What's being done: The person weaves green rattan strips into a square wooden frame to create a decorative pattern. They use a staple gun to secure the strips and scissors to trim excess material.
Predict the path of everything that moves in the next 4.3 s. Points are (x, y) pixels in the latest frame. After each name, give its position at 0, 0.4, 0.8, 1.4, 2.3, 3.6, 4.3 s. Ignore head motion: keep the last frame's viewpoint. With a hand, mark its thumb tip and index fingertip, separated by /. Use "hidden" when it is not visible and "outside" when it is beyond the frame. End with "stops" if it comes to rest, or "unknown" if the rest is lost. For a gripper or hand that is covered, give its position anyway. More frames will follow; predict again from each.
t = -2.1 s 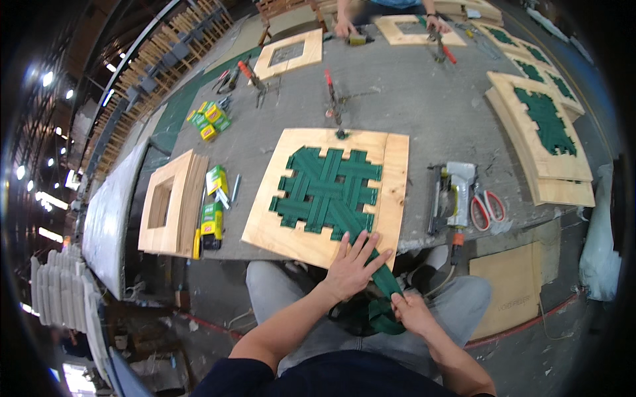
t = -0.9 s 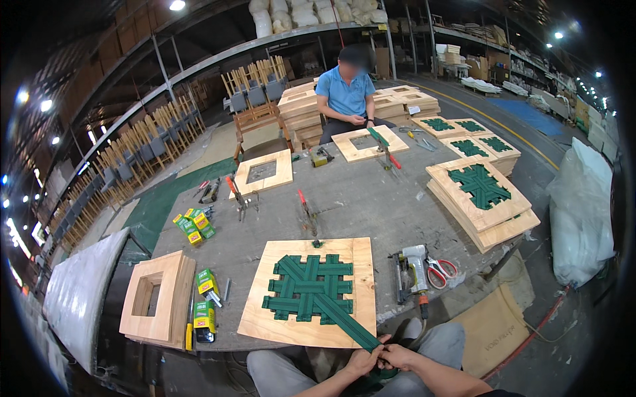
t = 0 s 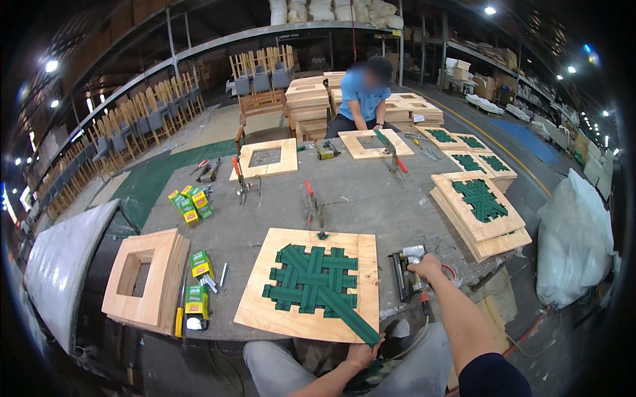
long green webbing strip: (356, 322) (363, 323) (365, 322) (367, 324) (370, 326) (340, 317) (341, 320)
pneumatic staple gun: (410, 272) (429, 276) (387, 316) (381, 319) (390, 320) (377, 324) (407, 303)
left hand: (386, 337)/(387, 333) (389, 339)/(387, 334) (389, 338)/(386, 329) (390, 339)/(387, 329) (390, 343)/(391, 348) (334, 279)/(342, 289) (338, 300)/(331, 311)
right hand: (410, 268)/(424, 263) (416, 266)/(420, 259) (370, 315)/(373, 310) (363, 319)/(367, 313) (370, 316)/(376, 307) (357, 323)/(364, 315) (397, 281)/(401, 283)

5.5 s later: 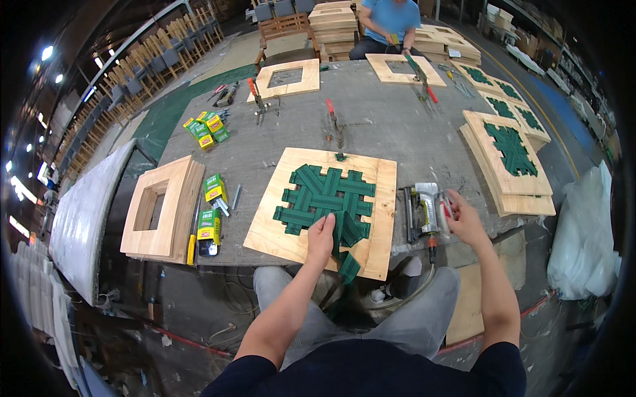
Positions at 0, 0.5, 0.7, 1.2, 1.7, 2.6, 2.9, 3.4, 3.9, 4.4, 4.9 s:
square wooden frame with green webbing: (325, 206) (325, 206) (325, 206) (325, 206) (325, 206) (325, 206) (325, 206) (325, 206) (325, 206) (330, 204) (333, 195)
long green webbing strip: (341, 243) (342, 251) (343, 251) (346, 255) (298, 273) (294, 233) (293, 230) (291, 228) (292, 233) (281, 243) (262, 282)
red and white scissors: (447, 208) (393, 237) (389, 236) (382, 247) (462, 199) hidden hidden hidden (461, 205) stops
red-handled toggle clamp: (336, 126) (336, 126) (336, 126) (336, 126) (336, 126) (336, 126) (348, 134) (335, 114) stops
left hand: (333, 213)/(340, 216) (343, 219)/(353, 225) (343, 220)/(352, 227) (344, 227)/(353, 229) (298, 270)/(293, 253) (294, 216)/(290, 216) (293, 221)/(292, 213) (291, 214)/(289, 210) (294, 210)/(291, 210) (265, 220)/(270, 216) (222, 264)/(231, 267)
right hand: (446, 219)/(447, 199) (397, 244)/(392, 230) (393, 243)/(386, 231) (386, 251)/(378, 237) (455, 207)/(464, 195) (353, 118)/(358, 119) (325, 106)/(332, 104) (326, 75)/(328, 85) (398, 245)/(401, 254) (375, 273)/(369, 272) (388, 239)/(382, 235)

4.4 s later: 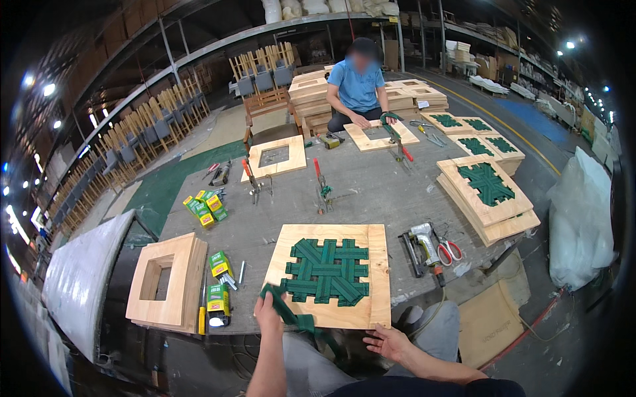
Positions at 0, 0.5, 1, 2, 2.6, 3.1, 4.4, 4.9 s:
square wooden frame with green webbing: (327, 272) (329, 263) (333, 297) (325, 281) (332, 281) stops
long green webbing strip: (286, 312) (273, 348) (277, 350) (365, 346) (375, 361) (296, 326) (295, 327) (315, 333)
left hand: (269, 292)/(273, 288) (231, 334)/(241, 337) (275, 331)/(290, 329) (360, 324)/(368, 332) (377, 338)/(379, 332) (297, 279)/(297, 270) (296, 284)/(295, 273) (297, 278)/(295, 272)
right hand: (378, 325)/(372, 325) (384, 293)/(378, 291) (415, 286)/(404, 284) (396, 319)/(393, 317) (413, 310)/(412, 311) (365, 210)/(365, 205) (356, 209)/(353, 209) (364, 326)/(361, 313)

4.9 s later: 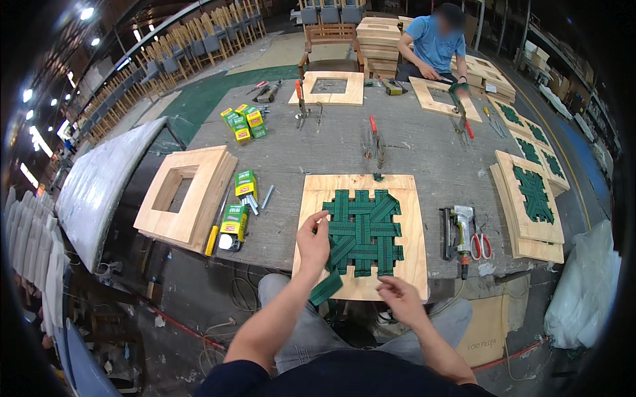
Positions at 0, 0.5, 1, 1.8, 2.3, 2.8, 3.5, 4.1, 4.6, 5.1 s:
long green webbing strip: (327, 284) (333, 290) (363, 289) (350, 305) (373, 291) (391, 252) (406, 263) stops
left hand: (326, 219)/(326, 212) (312, 240)/(297, 217) (310, 282)/(308, 227) (322, 260)/(337, 258) (350, 262)/(353, 262) (367, 232)/(357, 228) (354, 218)/(352, 217) (346, 221)/(349, 220) stops
right hand: (379, 292)/(380, 277) (350, 326)/(340, 323) (424, 293)/(413, 277) (375, 329)/(376, 308) (390, 313)/(389, 305) (412, 274)/(417, 260) (362, 250)/(360, 244) (371, 219)/(367, 234) (367, 216)/(369, 237) (372, 213)/(359, 225)

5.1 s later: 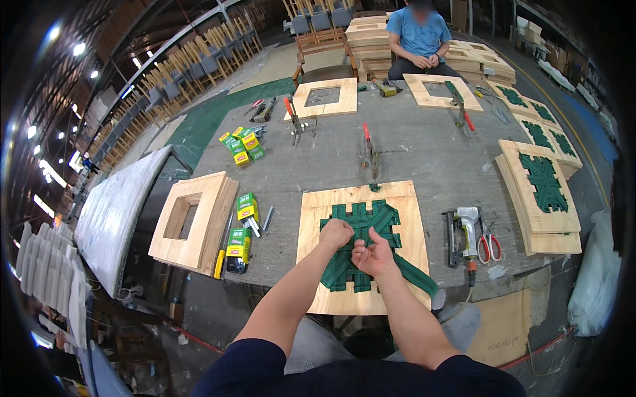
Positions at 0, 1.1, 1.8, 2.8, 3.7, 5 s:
long green webbing strip: (409, 271) (416, 271) (402, 265) (404, 272) (380, 260) (389, 261)
left hand: (351, 232)/(351, 233) (355, 234)/(352, 234) (344, 217)/(344, 220) (336, 211)/(336, 213) (330, 207)/(336, 215) (321, 226)/(319, 215)
right hand: (373, 225)/(360, 238) (372, 225)/(371, 243) (423, 282)/(433, 272) (434, 281)/(439, 279) (341, 209)/(339, 204) (336, 211)/(337, 211)

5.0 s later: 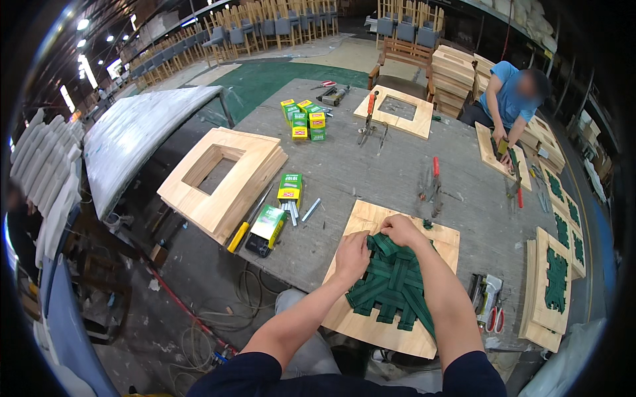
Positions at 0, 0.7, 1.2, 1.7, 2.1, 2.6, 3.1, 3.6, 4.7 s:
long green webbing strip: (414, 301) (408, 294) (426, 312) stops
pneumatic staple gun: (485, 298) (485, 298) (485, 298) (493, 300) (483, 243) (403, 240) (401, 243) (396, 244) (397, 247)
left hand: (366, 242)/(368, 230) (373, 252)/(379, 237) (375, 252)/(380, 237) (375, 251)/(382, 236) (373, 251)/(378, 237) (376, 254)/(380, 239) (377, 255)/(380, 240) (375, 253)/(379, 240) (372, 252)/(377, 244)
right hand: (383, 232)/(383, 231) (378, 227)/(381, 224) (495, 283)/(500, 286) (490, 297)/(501, 293) (481, 222)/(485, 224) (385, 224)/(392, 226) (384, 230)/(388, 230) (380, 234)/(385, 233) (382, 235)/(388, 235)

